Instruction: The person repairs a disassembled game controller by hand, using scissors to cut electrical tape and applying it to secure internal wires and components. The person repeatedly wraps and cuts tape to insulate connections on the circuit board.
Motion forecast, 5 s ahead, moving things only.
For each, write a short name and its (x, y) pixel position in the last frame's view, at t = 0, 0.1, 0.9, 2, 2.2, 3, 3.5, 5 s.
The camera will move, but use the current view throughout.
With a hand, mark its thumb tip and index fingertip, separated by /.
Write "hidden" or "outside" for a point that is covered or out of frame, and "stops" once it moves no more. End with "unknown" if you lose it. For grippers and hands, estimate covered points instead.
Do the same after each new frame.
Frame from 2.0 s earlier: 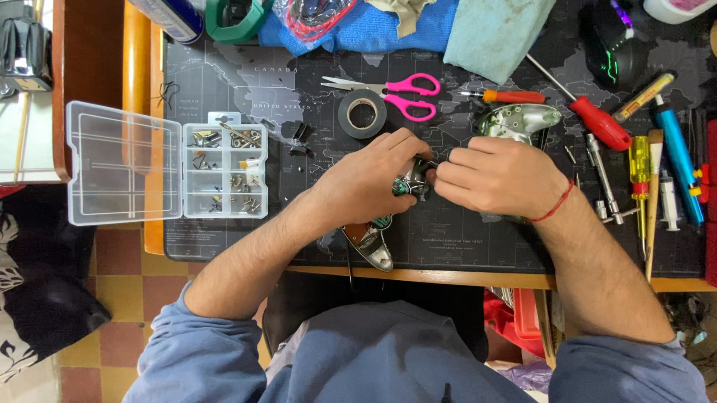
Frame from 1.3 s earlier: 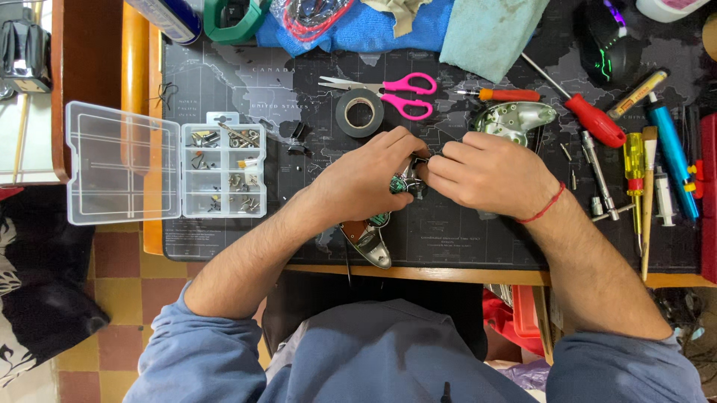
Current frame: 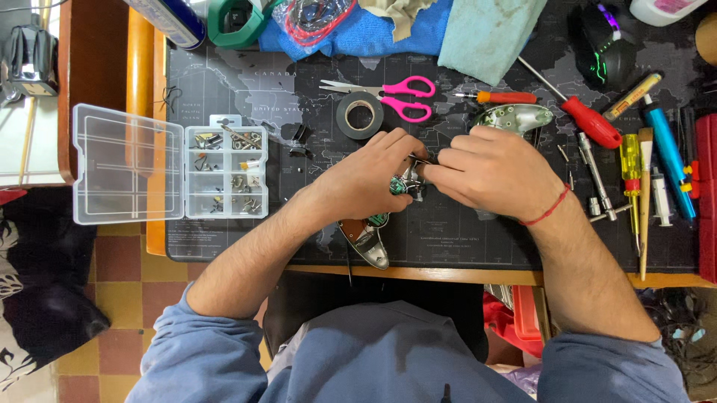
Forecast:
left hand: (406, 202)/(422, 155) (406, 201)/(422, 156) (405, 201)/(422, 154) (406, 202)/(418, 154) (405, 204)/(416, 155) (406, 203)/(420, 155) (410, 199)/(425, 137) (411, 199)/(433, 128)
right hand: (426, 173)/(440, 174) (429, 170)/(449, 175) (424, 165)/(445, 172) (426, 169)/(437, 179) (422, 166)/(437, 178) (435, 168)/(434, 155) (427, 172)/(433, 158) (434, 169)/(427, 165)

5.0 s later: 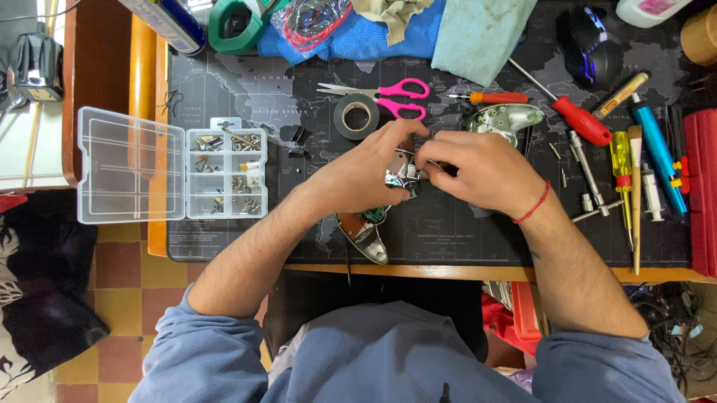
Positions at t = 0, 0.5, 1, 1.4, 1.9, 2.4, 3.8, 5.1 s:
left hand: (407, 196)/(426, 126) (408, 197)/(432, 129) (407, 195)/(430, 122) (415, 172)/(423, 136) (403, 166)/(415, 144) (403, 165)/(416, 140) (407, 160)/(420, 142) (408, 158)/(424, 139)
right hand: (429, 167)/(422, 162) (430, 167)/(434, 174) (431, 163)/(431, 169) (432, 167)/(425, 150) (419, 171)/(419, 153) (418, 170)/(416, 152) (420, 170)/(418, 152) (423, 162)/(422, 151)

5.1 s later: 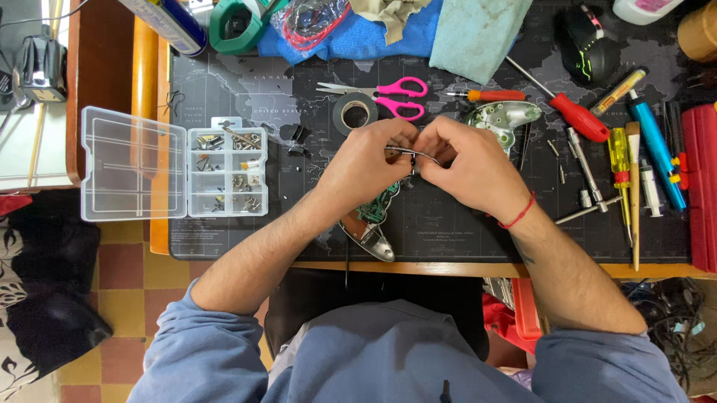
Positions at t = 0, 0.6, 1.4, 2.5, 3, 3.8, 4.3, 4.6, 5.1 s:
left hand: (406, 155)/(421, 137) (407, 160)/(420, 140) (404, 158)/(420, 141) (388, 144)/(399, 154) (408, 149)/(400, 155) (404, 142)/(408, 120) (403, 143)/(406, 140) stops

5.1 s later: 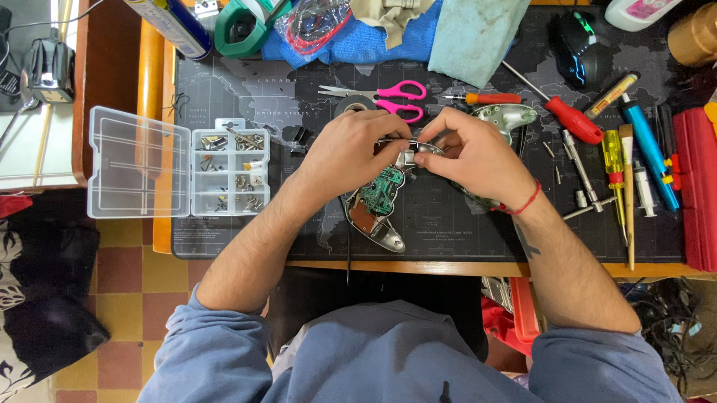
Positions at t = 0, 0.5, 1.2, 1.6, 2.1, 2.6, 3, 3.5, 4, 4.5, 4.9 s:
black electrical tape roll: (355, 105) (355, 105) (355, 105) (355, 105) (354, 120) (344, 110) (361, 113) (363, 115) (356, 115) (348, 118) (339, 108)
left hand: (402, 145)/(405, 139) (402, 143)/(405, 140) (380, 109)/(389, 107) (311, 98)/(322, 101) (338, 133)/(353, 118) (354, 135)/(345, 115) (360, 140)/(362, 106) (340, 102)/(339, 99) (338, 93)/(332, 100) (333, 95)/(327, 102) (329, 89)/(325, 96)
right hand: (420, 160)/(424, 140) (423, 158)/(425, 140) (425, 141)/(419, 135) (422, 131)/(419, 129) (367, 116)/(364, 115) (357, 128)/(361, 103) (375, 140)/(376, 113) (382, 141)/(377, 124) (374, 137)/(382, 123) (369, 136)/(378, 126) (362, 130)/(363, 113)

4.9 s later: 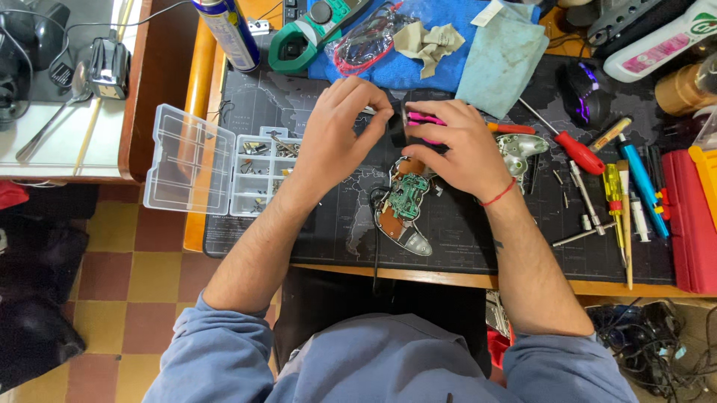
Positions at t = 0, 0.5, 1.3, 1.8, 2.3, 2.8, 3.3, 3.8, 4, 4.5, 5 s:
black electrical tape roll: (399, 124) (380, 124) (373, 130) (375, 127) (374, 130) (374, 132) (373, 134) (366, 112) (364, 110) (360, 109) (355, 108)
pink-handled scissors: (418, 120) (410, 121) (424, 117) (447, 124) (435, 129) (431, 129) (433, 127) (441, 112) (436, 109) (419, 113) (422, 112)
left hand: (388, 107)/(386, 113) (373, 98)/(372, 105) (373, 101)/(374, 109) (370, 98)/(372, 104) (371, 100)/(374, 106) (373, 99)/(377, 108) (385, 106)/(379, 84) (373, 131)/(359, 68) (362, 133)/(368, 79) (347, 129)/(369, 76) (417, 135)/(427, 135)
right hand: (404, 147)/(404, 132) (430, 132)/(422, 113) (441, 124)/(436, 110) (470, 148)/(457, 120) (462, 147)/(448, 122) (456, 146)/(443, 122) (454, 141)/(445, 123) (459, 131)/(451, 108) (453, 122)/(451, 109) (450, 122)/(429, 114) (441, 129)/(437, 124)

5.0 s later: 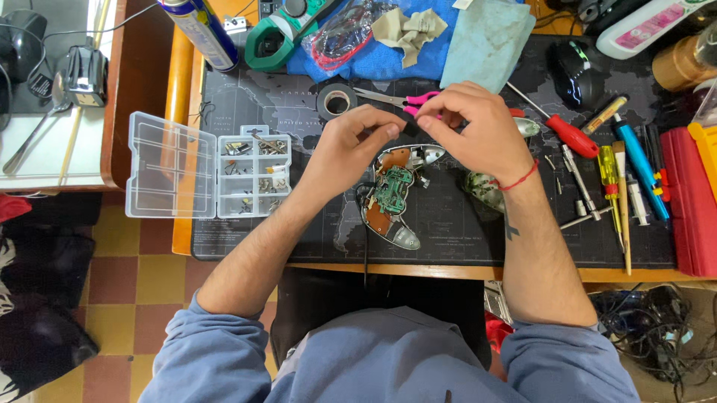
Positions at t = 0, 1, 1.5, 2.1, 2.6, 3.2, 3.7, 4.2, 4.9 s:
left hand: (397, 128)/(407, 126) (416, 178)/(417, 137) (408, 180)/(413, 147) (409, 175)/(411, 158) (411, 163)/(411, 162) stops
right hand: (422, 120)/(418, 115) (431, 155)/(439, 150) (428, 157)/(435, 152) (429, 160)/(435, 156) (429, 158)/(441, 156) (431, 157)/(443, 158) (430, 157)/(442, 159) (425, 155)/(442, 154) (432, 166)/(436, 165)

